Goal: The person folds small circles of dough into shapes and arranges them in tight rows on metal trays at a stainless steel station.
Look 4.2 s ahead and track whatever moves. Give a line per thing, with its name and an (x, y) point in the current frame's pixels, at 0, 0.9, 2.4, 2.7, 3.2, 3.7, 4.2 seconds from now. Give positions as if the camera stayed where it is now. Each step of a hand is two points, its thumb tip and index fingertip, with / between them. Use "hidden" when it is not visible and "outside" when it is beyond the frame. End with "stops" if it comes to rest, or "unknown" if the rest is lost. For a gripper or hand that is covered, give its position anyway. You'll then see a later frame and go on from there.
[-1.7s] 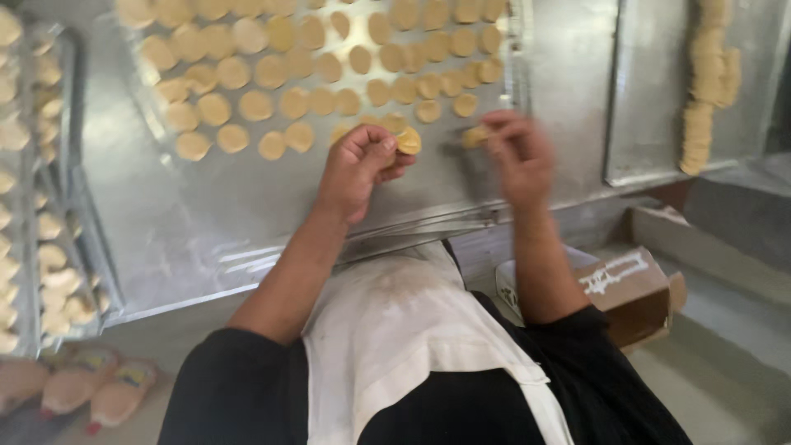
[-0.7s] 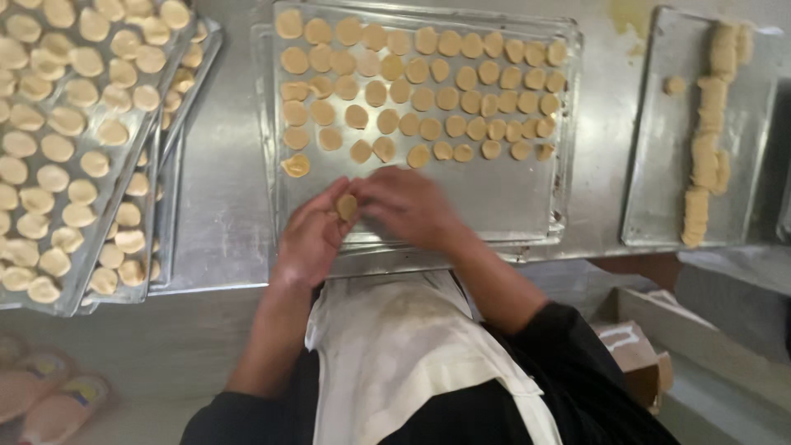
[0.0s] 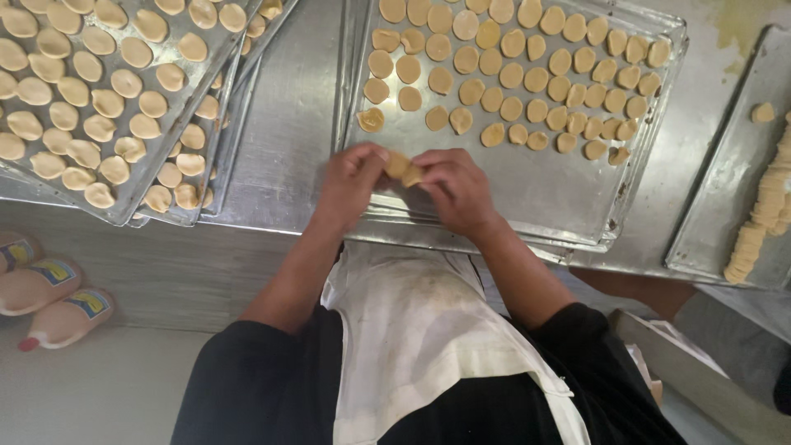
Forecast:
metal tray of stacked dough rounds: hidden outside outside outside (696, 47) (667, 88) (661, 107)
small dough piece: (763, 112) (763, 112) (763, 112) (763, 112) (763, 112) (763, 112) (768, 152)
left hand: (385, 154)/(392, 159) (472, 13)/(463, 7) outside outside (586, 22)/(579, 45) (557, 126)/(557, 136) (545, 139)/(549, 164)
right hand: (424, 179)/(431, 177) (628, 202)/(641, 196) outside (780, 23)/(752, 37) (678, 175)/(657, 178) (681, 165)/(689, 158) (705, 154)/(720, 148)

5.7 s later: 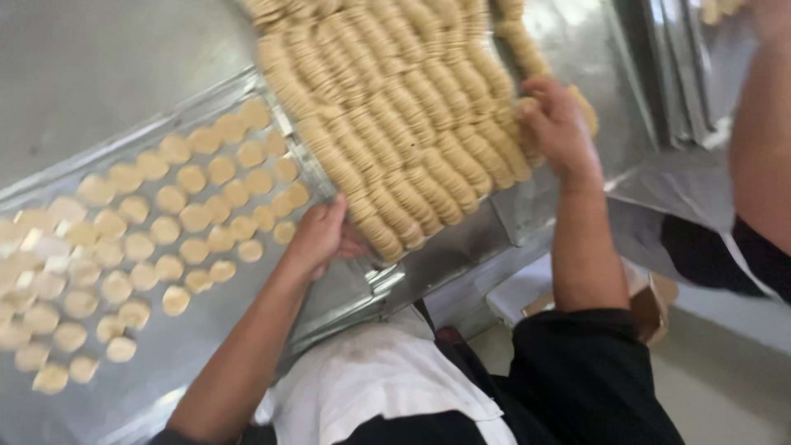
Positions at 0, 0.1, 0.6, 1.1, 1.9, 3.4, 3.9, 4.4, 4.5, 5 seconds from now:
small dough piece: (528, 108) (530, 106) (538, 100) (234, 295) (190, 319) hidden hidden hidden hidden hidden
left hand: (342, 192)/(364, 214) (343, 184)/(364, 207) (318, 186)/(323, 216) (239, 294)/(248, 284) (200, 306)/(215, 303) (209, 255)/(203, 248) (215, 255)/(206, 248) (217, 249)/(207, 241) (219, 249)/(210, 240) (225, 240)/(215, 230)
right hand: (526, 109)/(525, 90) (527, 105)/(526, 86) (534, 96)/(543, 75) (268, 281)/(256, 270) (214, 311)/(196, 309) outside unknown

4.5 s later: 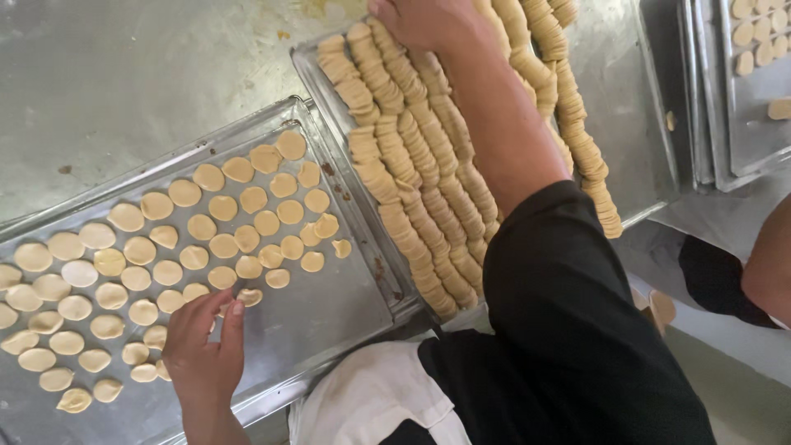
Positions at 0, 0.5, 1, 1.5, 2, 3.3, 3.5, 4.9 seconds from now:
small stack of dough rounds: hidden hidden (344, 71) (284, 170) (243, 332) (256, 320) (261, 317) hidden
left hand: (236, 303)/(227, 294) (244, 294)/(234, 284) (222, 325)/(210, 315) (206, 343)/(183, 320) (242, 338)/(237, 332) (254, 323)/(262, 309) (255, 323)/(268, 304) (224, 349)/(227, 331)
right hand: (375, 6)/(389, 14) (374, 40)/(392, 24) (346, 82)/(337, 61) (296, 178)/(268, 150) (265, 335)/(260, 327) (281, 310)/(279, 306) (276, 314)/(267, 304) unknown

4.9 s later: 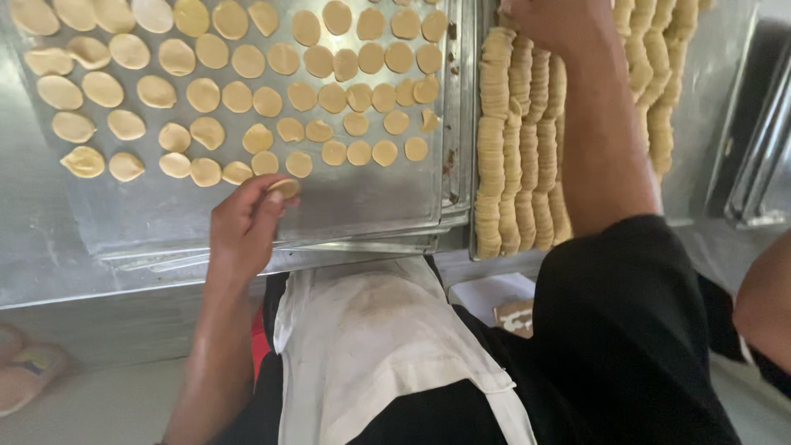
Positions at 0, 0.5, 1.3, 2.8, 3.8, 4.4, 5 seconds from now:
flat dough round: (284, 189) (85, 219) (22, 234) stops
thick stack of dough rounds: hidden hidden (230, 192) (215, 193) (260, 208) (268, 214) (284, 209)
left hand: (277, 193)/(284, 176) (121, 208)/(103, 200) (221, 200)/(216, 172) (210, 196)/(213, 175) (258, 211)/(261, 189) (264, 210)/(277, 195) (286, 208)/(300, 195)

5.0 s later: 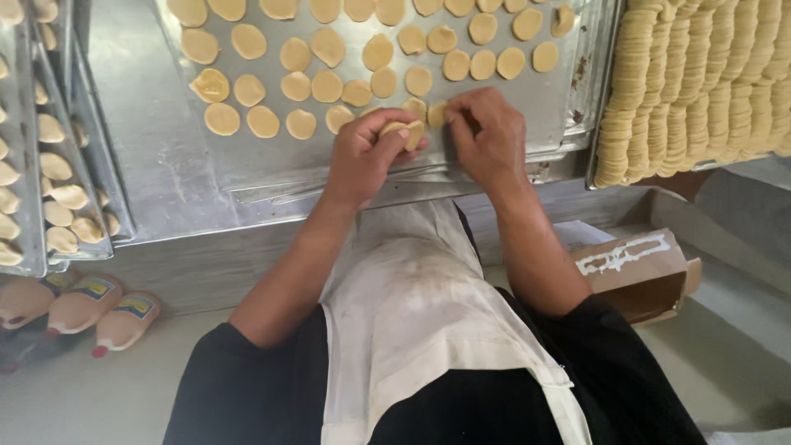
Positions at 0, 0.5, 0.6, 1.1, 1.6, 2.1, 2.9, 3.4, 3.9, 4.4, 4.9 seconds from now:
thick stack of dough rounds: (403, 133) (414, 130) (411, 126) (443, 139) (463, 134) (464, 123) (330, 170) hidden hidden hidden hidden
left hand: (408, 131)/(419, 118) (425, 135)/(429, 114) (414, 131)/(422, 108) (433, 123)/(450, 115) (456, 122)/(471, 117) (452, 119)/(470, 111) (286, 159)/(295, 159) (298, 161)/(295, 160) (323, 141)/(318, 127) (390, 124)/(386, 112) (376, 135)/(369, 120)
right hand: (444, 116)/(448, 105) (452, 133)/(455, 115) (453, 130)/(455, 116) (458, 136)/(464, 124) (477, 135)/(487, 125) (480, 133)/(486, 107) (344, 178)/(349, 170) (368, 160)/(364, 146) (590, 58)/(606, 29) outside outside

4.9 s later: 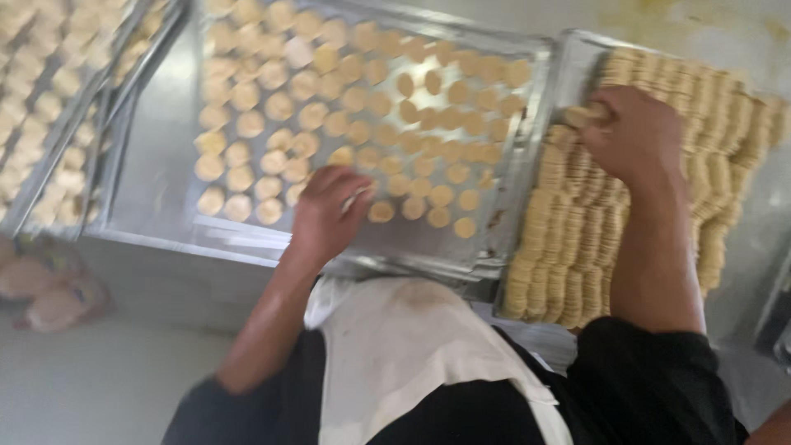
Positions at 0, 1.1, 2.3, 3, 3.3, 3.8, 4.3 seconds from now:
small stack of dough rounds: (583, 115) (345, 220) (388, 220) hidden hidden hidden hidden
small stack of dough rounds: hidden hidden hidden (567, 104) (556, 100) (428, 196) (397, 243)
left hand: (368, 194)/(366, 181) (336, 214)/(351, 206) (371, 219)/(367, 220) (374, 200)/(374, 192) (354, 199)/(354, 187) (410, 200)/(419, 185) (405, 221)/(409, 229)
right hand: (589, 126)/(593, 100) (357, 228)/(358, 223) (403, 227)/(410, 220) (573, 106)/(579, 80) (567, 105)/(572, 96) (438, 204)/(443, 194) (411, 245)/(416, 246)

